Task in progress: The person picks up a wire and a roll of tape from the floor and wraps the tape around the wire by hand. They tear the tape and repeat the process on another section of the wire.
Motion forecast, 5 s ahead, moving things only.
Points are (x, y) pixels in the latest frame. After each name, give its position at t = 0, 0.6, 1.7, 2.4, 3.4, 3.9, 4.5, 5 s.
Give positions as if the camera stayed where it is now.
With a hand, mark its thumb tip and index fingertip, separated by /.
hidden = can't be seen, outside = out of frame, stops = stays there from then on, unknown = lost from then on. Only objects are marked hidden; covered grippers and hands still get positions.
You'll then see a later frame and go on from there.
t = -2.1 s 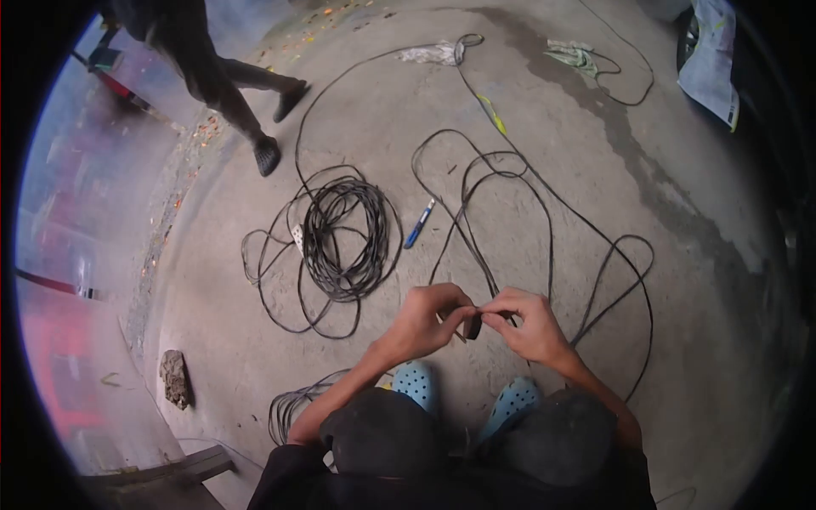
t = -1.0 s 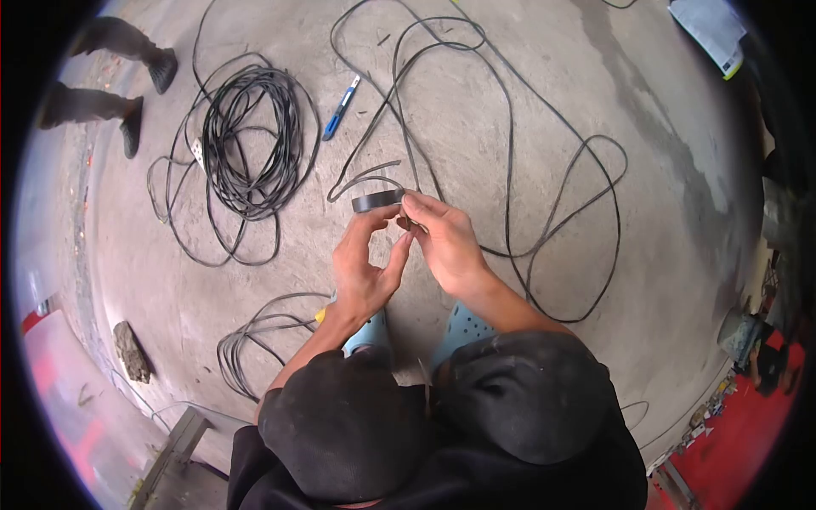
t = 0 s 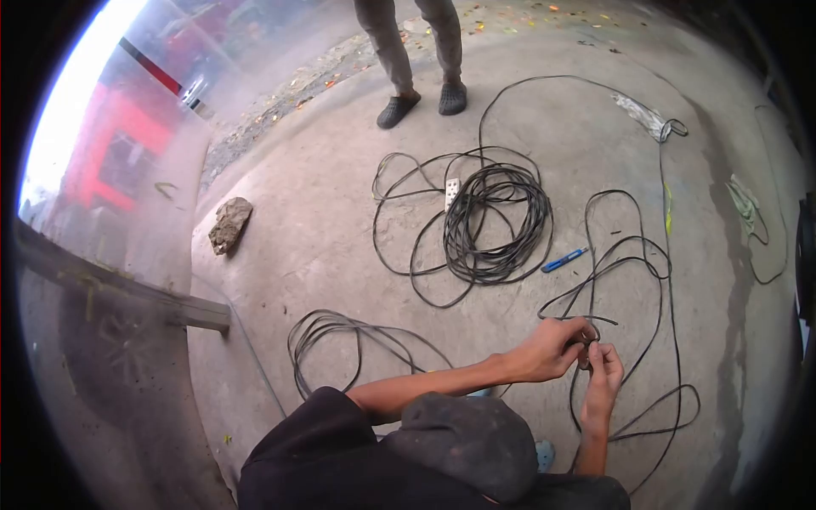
roll of black electrical tape: (590, 338) (592, 364) (594, 373) (602, 379) (618, 408) (643, 438) (663, 400) (662, 372)
black electrical wire: (592, 330) (582, 350) (589, 358) (585, 360) (610, 382) (638, 398) (636, 392) (632, 389)
left hand: (577, 349)/(589, 338) (575, 351)/(584, 345) (586, 353)/(591, 353) (584, 359)/(583, 361) (611, 376)/(599, 380) (620, 389)/(636, 390) (617, 388)/(626, 389) (617, 386)/(624, 384)
right hand: (595, 345)/(590, 357) (583, 373)/(589, 369) (586, 368)/(592, 375) (590, 380)/(596, 383) (602, 395)/(614, 388) (617, 410)/(637, 409) (640, 397)/(651, 390) (641, 384)/(647, 371)

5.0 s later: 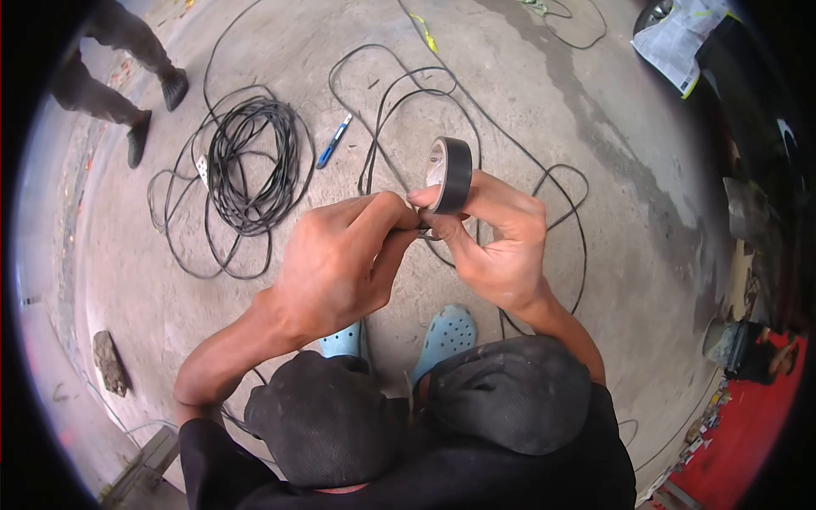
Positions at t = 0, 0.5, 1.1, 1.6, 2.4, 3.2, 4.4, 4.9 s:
roll of black electrical tape: (449, 176) (423, 178) (422, 179) (407, 191) (414, 237) (442, 251) (433, 185) (410, 177)
black electrical wire: (422, 223) (417, 231) (426, 235) (430, 231) (414, 205) (420, 219) (420, 226) (413, 228)
left hand: (402, 232)/(402, 227) (390, 235)/(398, 240) (387, 242)/(411, 229) (393, 238)/(420, 221) (406, 208)/(408, 214) (409, 226)/(409, 236) (385, 227)/(395, 220) (389, 226)/(394, 229)
right hand: (432, 208)/(419, 191) (415, 219)/(411, 204) (423, 218)/(422, 221) (417, 215)/(426, 225) (437, 238)/(444, 230) (422, 246)/(422, 231) (439, 217)/(427, 203) (421, 218)/(422, 196)

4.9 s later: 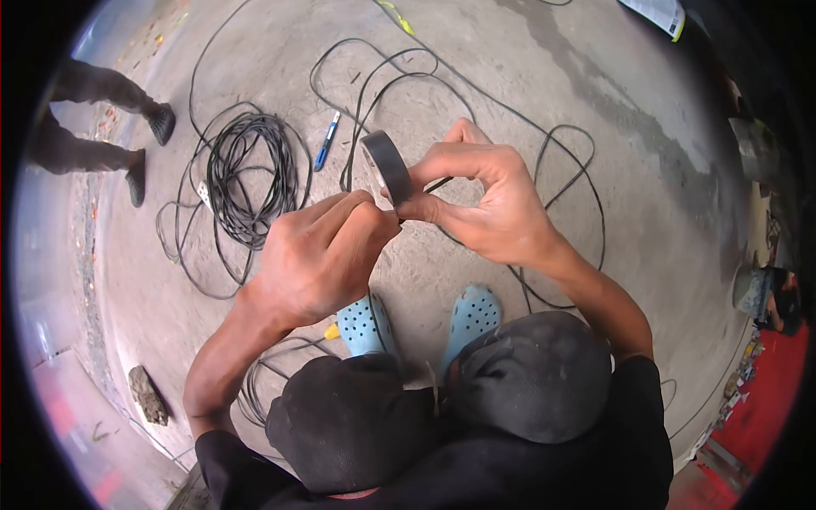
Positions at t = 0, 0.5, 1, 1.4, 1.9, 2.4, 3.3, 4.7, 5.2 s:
roll of black electrical tape: (386, 168) (386, 201) (375, 210) (393, 236) (403, 219) (406, 222) (421, 244) (400, 161) (370, 202)
black electrical wire: (399, 221) (405, 240) (413, 243) (388, 213) (398, 184) (401, 178) (409, 191) (398, 221) (388, 239)
left hand: (376, 223)/(378, 226) (371, 243)/(375, 246) (371, 243)/(397, 225) (372, 218)/(373, 218) (389, 189)/(383, 204) (383, 180)/(383, 192) (386, 185)/(390, 203) (356, 226)/(373, 223) (349, 240)/(364, 221)
right hand: (406, 209)/(403, 186) (394, 225)/(385, 223) (392, 230)/(385, 232) (427, 163)/(430, 159) (432, 216)/(427, 204) (424, 230)/(417, 231) (409, 246)/(410, 244) (402, 211)/(391, 191) (375, 221)/(371, 232)

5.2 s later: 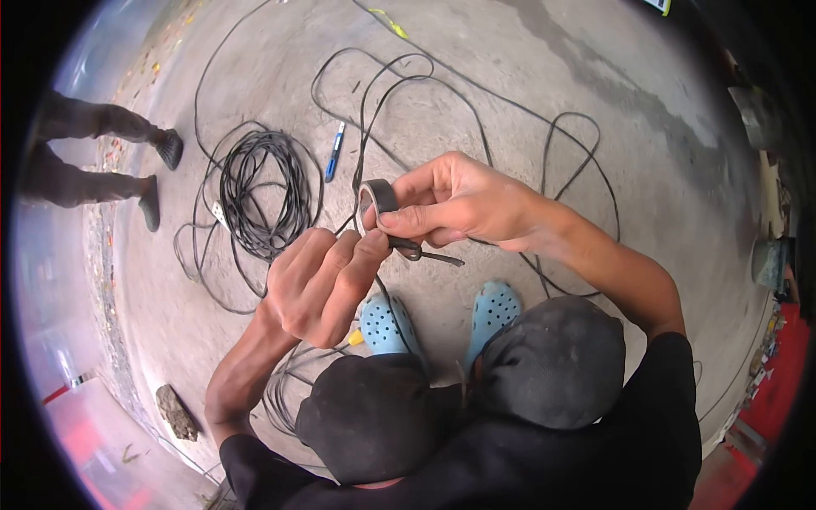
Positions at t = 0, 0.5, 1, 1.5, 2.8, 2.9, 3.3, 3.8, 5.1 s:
roll of black electrical tape: (376, 208) (364, 226) (381, 219) (396, 219) (444, 236) (443, 229) (423, 171) (404, 166) (385, 216)
black electrical wire: (396, 242) (411, 239) (378, 199) (389, 191) (423, 201) (421, 202) (411, 204) (404, 209) (407, 224)
left hand: (360, 246)/(371, 227) (382, 238)/(396, 223) (368, 205)/(363, 214) (371, 198)/(375, 204) (400, 201)/(404, 210) (400, 204)/(401, 215) (401, 215)/(406, 221) (389, 215)/(384, 212) (383, 233)/(393, 219)
right hand: (382, 226)/(380, 236) (378, 229)/(386, 241) (419, 244)/(420, 239) (424, 214)/(418, 206) (420, 240)/(433, 217) (418, 238)/(429, 220) (436, 199)/(401, 175) (415, 202)/(393, 171) (426, 204)/(418, 209)

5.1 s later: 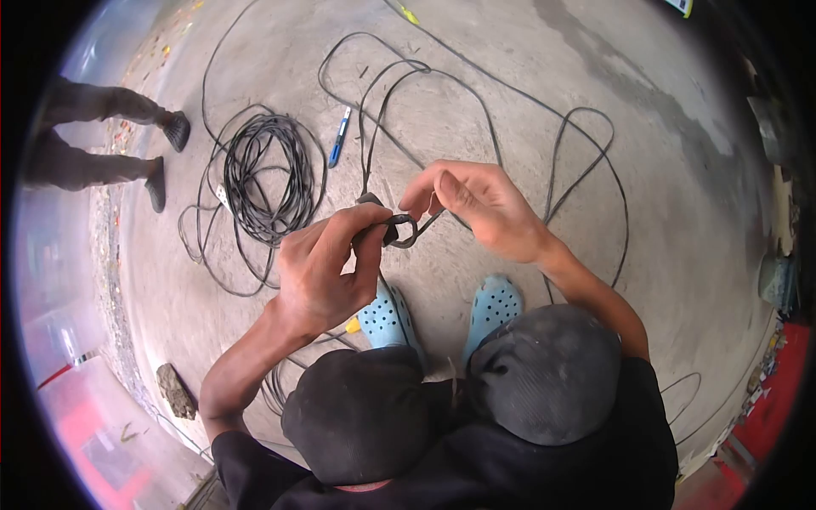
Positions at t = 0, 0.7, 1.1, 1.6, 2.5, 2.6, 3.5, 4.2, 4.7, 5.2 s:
roll of black electrical tape: (374, 210) (395, 223) (406, 248) (404, 262) (387, 249) (389, 241) (404, 174) (397, 186) (399, 196) (400, 184)
black electrical wire: (396, 219) (400, 219) (396, 220) (394, 224) (403, 209) (404, 207) (406, 215) (404, 218) (413, 221) (413, 213)
left hand: (372, 227)/(381, 214) (380, 227)/(384, 216) (384, 227)/(386, 228) (387, 231)/(386, 240) (396, 229)/(391, 210) (391, 224)/(388, 206) (388, 204)/(398, 221) (390, 233)/(388, 226) (382, 251)/(399, 227) (386, 245)/(392, 225)
right hand: (414, 200)/(409, 204) (415, 223)/(422, 213) (414, 221)/(421, 214) (412, 221)/(407, 214) (412, 209)/(421, 204) (414, 209)/(420, 204) (420, 214)/(424, 206) (419, 218)/(425, 215) (412, 221)/(410, 216) (421, 211)/(422, 217)

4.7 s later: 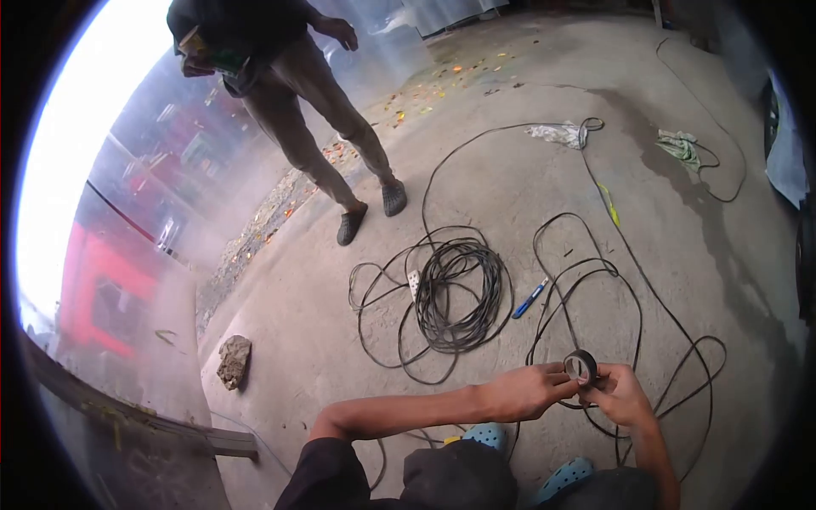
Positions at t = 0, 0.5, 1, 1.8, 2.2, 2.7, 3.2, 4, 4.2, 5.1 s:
roll of black electrical tape: (580, 368) (582, 361) (577, 375) (578, 399) (573, 396) (576, 395) (601, 366) (578, 372) (574, 376) (573, 412)
black electrical wire: (580, 388) (581, 382) (587, 390) (588, 378) (585, 371) (572, 384) (581, 379) (570, 395) (570, 397) (576, 398)
left hand: (552, 397)/(573, 387) (555, 395)/(568, 384) (564, 381)/(589, 380) (581, 377)/(579, 379) (574, 370)/(572, 375) (569, 374)/(575, 380) (577, 377)/(569, 386) (545, 389)/(566, 383) (549, 391)/(567, 383) (568, 401)/(568, 398)
right hand: (579, 388)/(577, 384) (584, 384)/(582, 388) (588, 380)/(590, 386) (588, 403)/(591, 399) (588, 390)/(583, 386) (588, 387)/(579, 391) (589, 379)/(592, 373) (574, 385)/(570, 387) (572, 389)/(568, 391) (593, 388)/(592, 377)

